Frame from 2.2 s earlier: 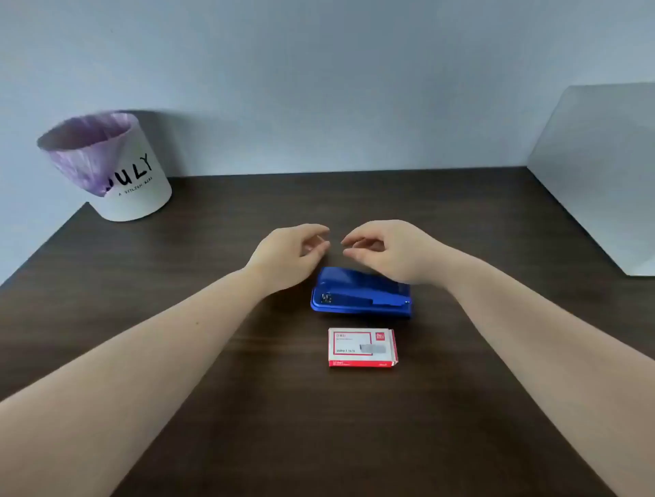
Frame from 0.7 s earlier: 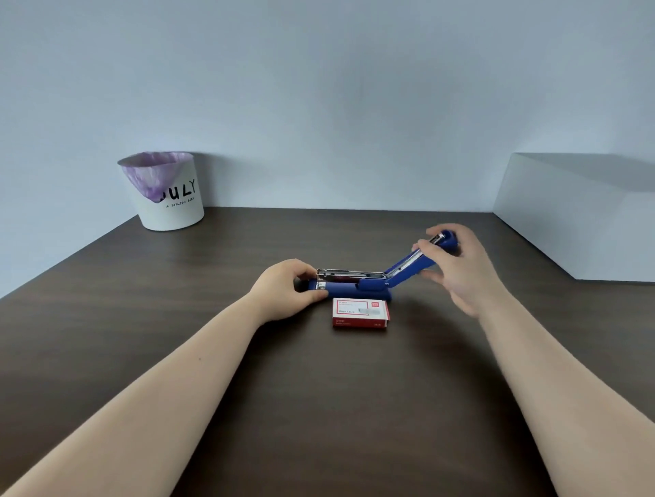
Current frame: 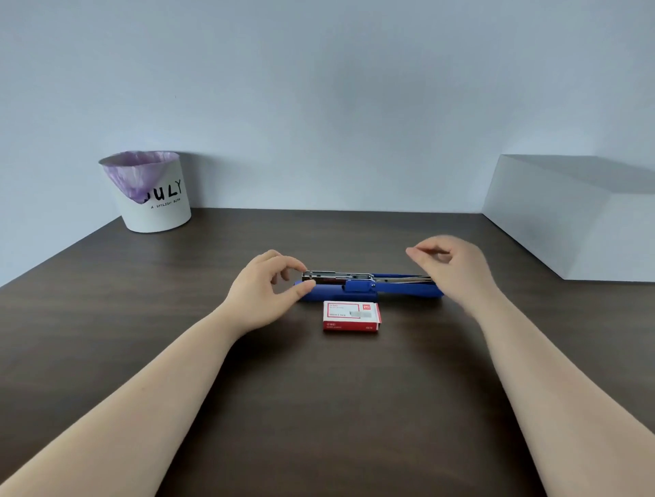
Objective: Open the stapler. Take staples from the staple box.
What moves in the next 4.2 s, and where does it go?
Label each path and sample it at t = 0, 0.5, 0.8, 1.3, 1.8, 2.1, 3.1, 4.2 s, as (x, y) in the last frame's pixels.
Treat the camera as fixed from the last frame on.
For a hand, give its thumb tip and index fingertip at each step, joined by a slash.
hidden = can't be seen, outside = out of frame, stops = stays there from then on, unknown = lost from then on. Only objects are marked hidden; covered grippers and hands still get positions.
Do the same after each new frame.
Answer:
blue stapler: (348, 286) (368, 282) stops
red and white staple box: (351, 316) (348, 313) (346, 310) (339, 282) (334, 280) (334, 284) (332, 298) (335, 315)
left hand: (312, 282)/(308, 270) (339, 328)/(333, 300) (335, 324)/(332, 300) (327, 303)/(324, 273) (319, 296)/(318, 263) (322, 298)/(324, 267) (320, 309)/(325, 282) (323, 326)/(325, 304)
right hand: (409, 249)/(409, 250) (367, 316)/(362, 295) (363, 326)/(355, 303) (361, 300)/(355, 268) (376, 304)/(378, 281) (376, 310)/(375, 289) (369, 313)/(365, 315) (367, 308)/(367, 297)

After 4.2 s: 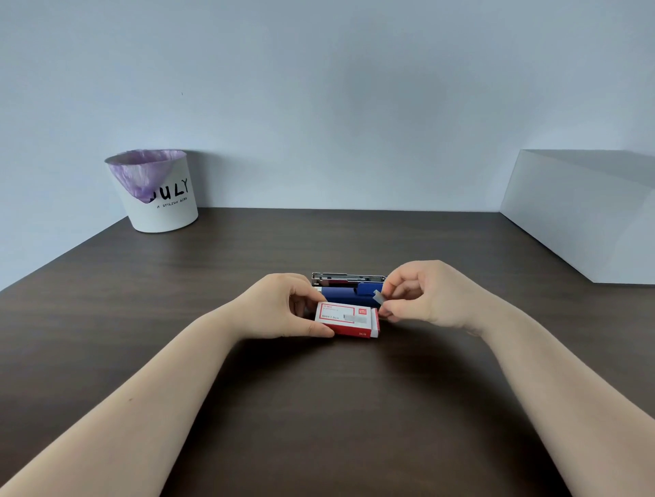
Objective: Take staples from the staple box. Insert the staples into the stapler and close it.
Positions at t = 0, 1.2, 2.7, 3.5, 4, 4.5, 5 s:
blue stapler: (354, 288) (354, 288) (349, 290) (336, 289) (344, 289) (346, 289) (352, 290)
strip of silver staples: (380, 298) (376, 275) (369, 278) (327, 274) (335, 275) hidden hidden
left hand: (334, 332)/(336, 308) (307, 289)/(307, 260) (317, 298)/(317, 270) (316, 299)/(321, 279) stops
right hand: (382, 313)/(382, 301) (382, 269)/(374, 269) (386, 272)/(381, 281) (350, 273)/(352, 292) (348, 268)/(340, 276) (350, 278)/(349, 267) (411, 298)/(420, 281)

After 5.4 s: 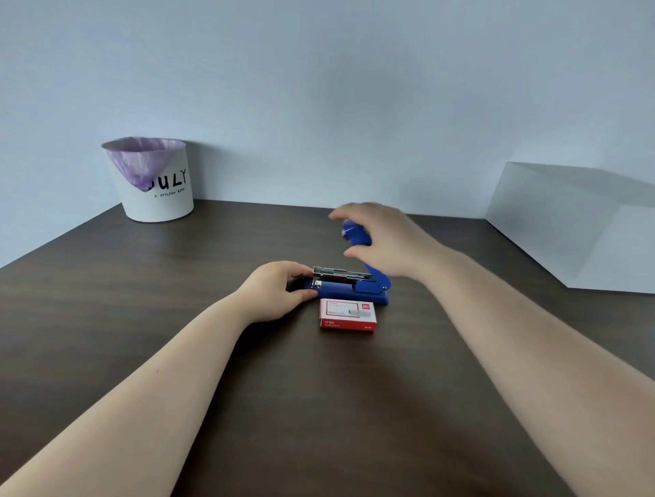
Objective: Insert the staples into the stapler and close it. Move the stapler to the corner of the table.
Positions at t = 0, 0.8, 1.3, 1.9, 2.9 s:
blue stapler: (352, 285) (350, 278) (452, 264) (500, 238) (499, 223)
left hand: (315, 290)/(320, 273) (315, 286)/(318, 267) (409, 244)/(404, 252) (467, 244)/(462, 251) (468, 241)/(464, 246)
right hand: (347, 250)/(331, 213) (368, 282)/(368, 274) (462, 274)/(475, 272) (514, 248)/(513, 252) (515, 240)/(513, 236)

